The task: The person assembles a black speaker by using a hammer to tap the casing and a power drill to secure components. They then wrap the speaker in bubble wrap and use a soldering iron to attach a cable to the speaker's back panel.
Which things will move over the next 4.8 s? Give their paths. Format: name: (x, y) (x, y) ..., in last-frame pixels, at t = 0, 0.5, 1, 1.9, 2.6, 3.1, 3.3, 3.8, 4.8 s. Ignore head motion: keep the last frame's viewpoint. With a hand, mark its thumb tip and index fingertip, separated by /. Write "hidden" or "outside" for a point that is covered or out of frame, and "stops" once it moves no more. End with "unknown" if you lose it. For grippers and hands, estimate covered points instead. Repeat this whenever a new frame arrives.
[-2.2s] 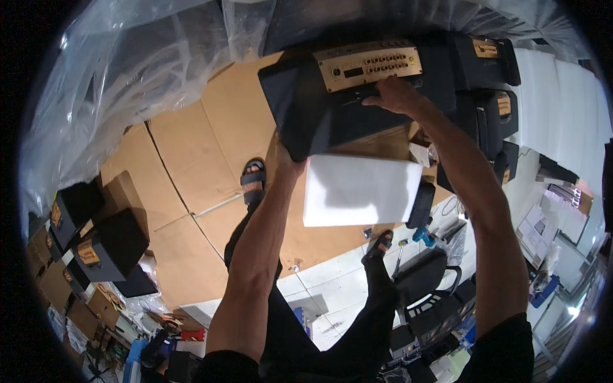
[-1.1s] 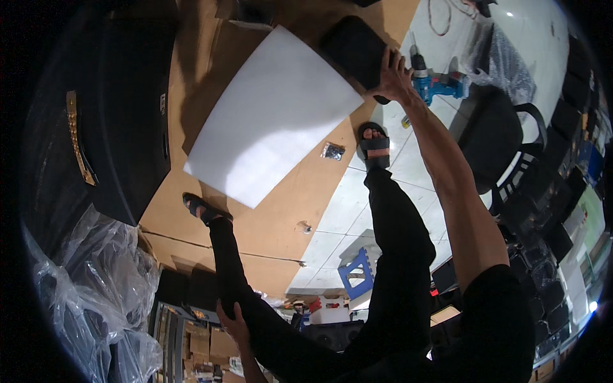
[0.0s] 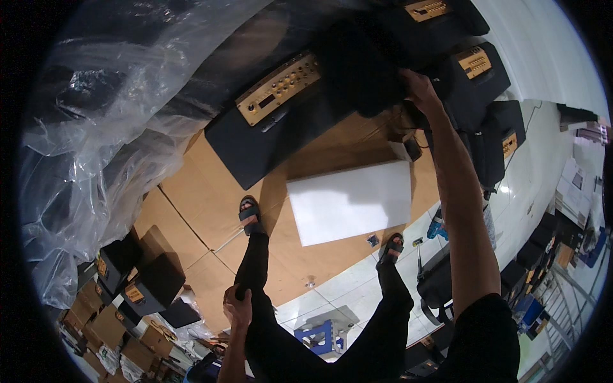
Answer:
small black rounded grille: (359, 67) (395, 53) (395, 53) hidden hidden hidden hidden hidden hidden
left hand: (247, 291)/(237, 286) (250, 286)/(237, 279) (314, 340)/(292, 331) (265, 362)/(277, 354) (234, 367)/(241, 361) (212, 380)/(218, 378) (214, 382)/(221, 376) (221, 367)/(223, 367) (218, 367)/(219, 367)
right hand: (401, 70)/(399, 71) (392, 193)/(403, 182) (430, 318)/(432, 319) (219, 296)/(229, 277) (179, 273)/(183, 271) (160, 314)/(164, 313) (183, 334)/(187, 332) (200, 311)/(203, 311) (186, 325)/(184, 322)

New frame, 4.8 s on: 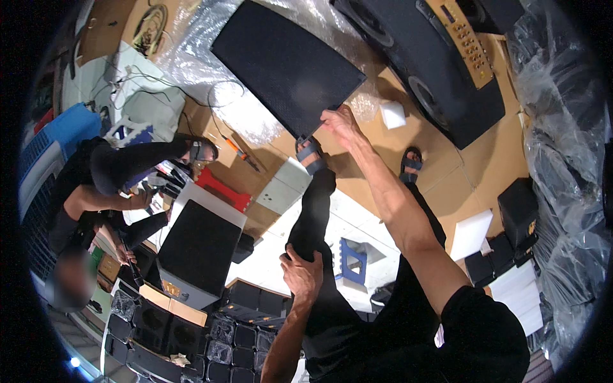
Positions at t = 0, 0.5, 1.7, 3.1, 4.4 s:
large black mesh grille: (285, 69) (300, 91) (481, 207) (550, 261) (502, 324)
left hand: (315, 255)/(289, 247) (329, 255)/(305, 250) (469, 272)/(476, 255) unknown
right hand: (321, 116)/(322, 109) (360, 160)/(362, 147) (488, 281)/(480, 273) (493, 329)/(482, 317) (480, 364)/(483, 358)

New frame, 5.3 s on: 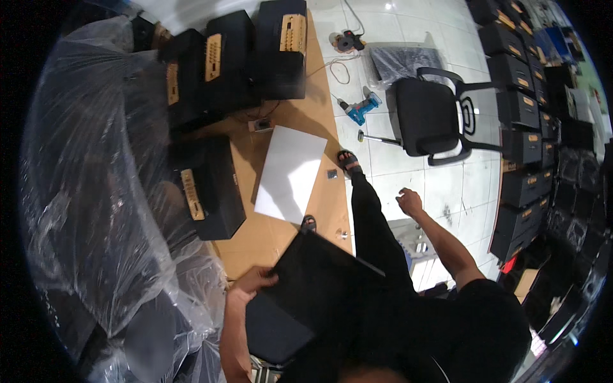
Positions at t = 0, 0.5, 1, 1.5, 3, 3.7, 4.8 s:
large black mesh grille: (306, 292) (345, 285) (340, 270) (293, 290) (284, 367) (291, 356) (301, 337)
blue cordless drill: (358, 109) (360, 106) (368, 121) (511, 199) hidden hidden hidden
left hand: (277, 279)/(281, 270) (312, 287)/(315, 286) (302, 258)/(302, 275) (249, 259)/(253, 268) (232, 351)/(240, 348) (241, 338)/(249, 336) (249, 316)/(254, 312)
right hand: (397, 199)/(401, 194) (364, 112)/(356, 104) (385, 133)/(374, 113) (520, 193)/(486, 153) outside outside outside/(425, 350)

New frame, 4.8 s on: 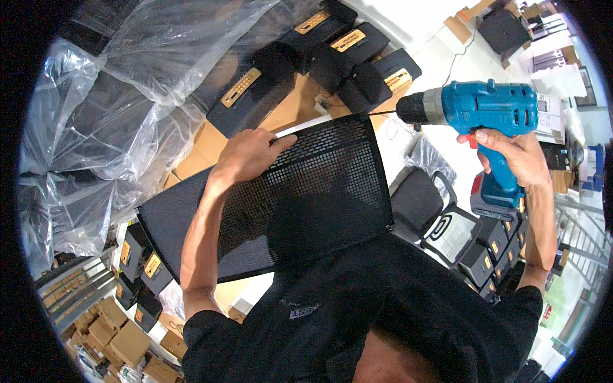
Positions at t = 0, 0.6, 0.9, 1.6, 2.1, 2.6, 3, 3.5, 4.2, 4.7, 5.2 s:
large black mesh grille: (283, 201) (283, 197) (291, 191) (249, 162) (193, 85) (218, 91) (179, 133) (288, 215) (226, 247) (218, 281) (241, 292)
blue cordless drill: (484, 120) (505, 135) (493, 147) (470, 169) (439, 186) (439, 190) (422, 189) (383, 162) (367, 153) stops
white foam slab: (305, 124) (305, 124) (305, 124) (305, 124) (305, 124) (305, 124) (305, 124) (305, 124) (305, 124) (299, 161) (284, 168)
left hand: (292, 139)/(272, 152) (274, 138)/(266, 149) (272, 137)/(262, 151) (216, 120)/(207, 134) (117, 114)/(143, 106) (115, 117)/(144, 101) (131, 147)/(140, 147) (267, 198)/(253, 203) (203, 224)/(193, 238) (198, 278)/(198, 296) (218, 303)/(223, 310)
right hand: (475, 137)/(467, 124) (505, 138)/(494, 131) (488, 148)/(481, 144) (464, 164)/(460, 167) (438, 173)/(435, 177) (437, 175)/(433, 179) (412, 187)/(414, 194) (386, 155)/(379, 160) (329, 152)/(340, 141) (305, 181)/(299, 164) (324, 211)/(323, 197)

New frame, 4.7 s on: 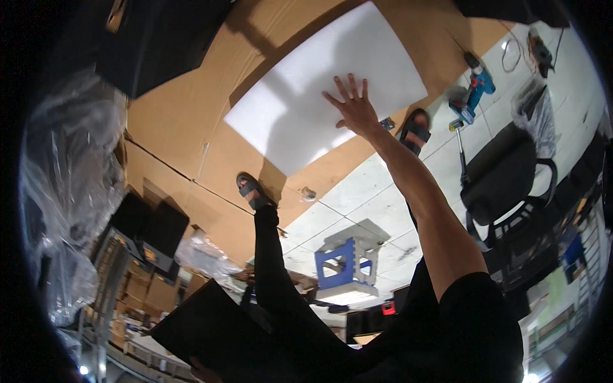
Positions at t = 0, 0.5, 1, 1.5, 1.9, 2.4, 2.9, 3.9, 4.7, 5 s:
large black mesh grille: (216, 333) (250, 331) (191, 337) (176, 353) (176, 339) (188, 338) (176, 322) (211, 203) (202, 203) (202, 203)
white foam slab: (324, 91) (292, 113) stops
left hand: (192, 356)/(200, 359) (224, 348)/(232, 347) (194, 360)/(200, 361) outside/(197, 376) (195, 377)/(188, 365) (171, 355)/(167, 354) (145, 336)/(144, 341) (226, 333)/(230, 330) (247, 339)/(255, 336) (257, 344)/(268, 338)
right hand: (338, 126)/(324, 92) (375, 230)/(376, 198) (234, 289)/(235, 262) (139, 343)/(134, 327) (139, 346)/(135, 340) (147, 344)/(148, 333) (179, 337)/(184, 329) (240, 243)/(242, 235) (254, 329)/(262, 320) (250, 337)/(256, 329)

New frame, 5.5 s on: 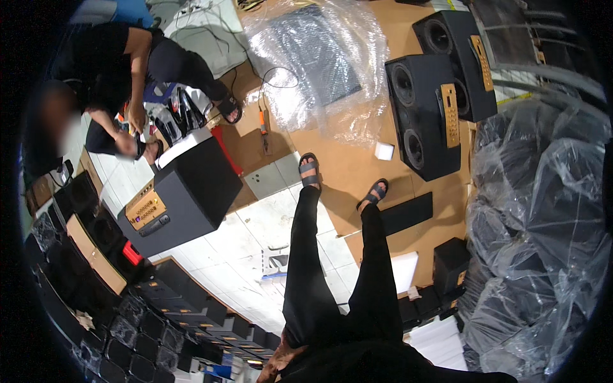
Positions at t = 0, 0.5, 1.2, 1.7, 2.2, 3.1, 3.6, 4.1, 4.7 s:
bubble wrap sheet: (314, 67) (314, 67) (319, 70) (314, 65) (317, 66) (313, 64) (312, 64) (312, 66) (309, 55)
large black mesh grille: (308, 57) (308, 57) (308, 57) (308, 57) (323, 54) (322, 53) (322, 55) (321, 58) (330, 64)
left hand: (309, 342)/(291, 324) (304, 311)/(305, 314) (327, 101)/(324, 87) (306, 91)/(296, 77) (328, 107)/(326, 86) (319, 99)/(315, 88) (318, 100)/(315, 88) (322, 106)/(311, 85) (297, 84)/(301, 72)
right hand: (386, 318)/(388, 312) (423, 282)/(419, 283) (350, 88)/(352, 85) (363, 85)/(367, 83) (352, 85)/(359, 84) (345, 82)/(351, 76) (343, 81)/(346, 80) (345, 81)/(343, 80) (355, 76)/(352, 72)

